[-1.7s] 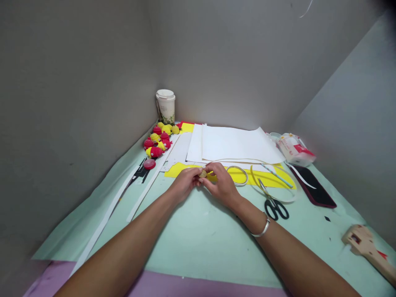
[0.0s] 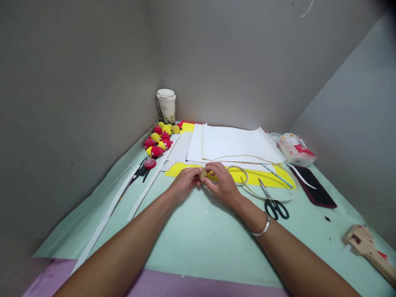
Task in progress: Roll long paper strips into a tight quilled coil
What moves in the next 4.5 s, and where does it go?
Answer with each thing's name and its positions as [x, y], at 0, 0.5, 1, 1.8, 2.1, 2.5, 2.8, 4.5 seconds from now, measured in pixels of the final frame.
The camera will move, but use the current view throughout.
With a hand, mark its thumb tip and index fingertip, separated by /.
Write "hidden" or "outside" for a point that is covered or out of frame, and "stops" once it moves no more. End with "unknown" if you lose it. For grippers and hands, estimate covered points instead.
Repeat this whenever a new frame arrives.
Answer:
yellow paper strip with coiled end: [203, 173] [202, 173] [202, 173] [203, 173] [203, 172] [203, 172] [201, 170] [191, 164]
left hand: [204, 170]/[206, 174] [204, 169]/[205, 173] [203, 169]/[205, 173] [204, 169]/[205, 173] [204, 169]/[206, 173] [203, 168]/[206, 172] [200, 165]/[205, 167] [189, 161]/[195, 160]
right hand: [205, 179]/[203, 173] [203, 178]/[205, 173] [205, 178]/[204, 172] [204, 178]/[204, 173] [204, 179]/[203, 172] [203, 179]/[203, 171] [210, 168]/[210, 162] [330, 123]/[308, 127]

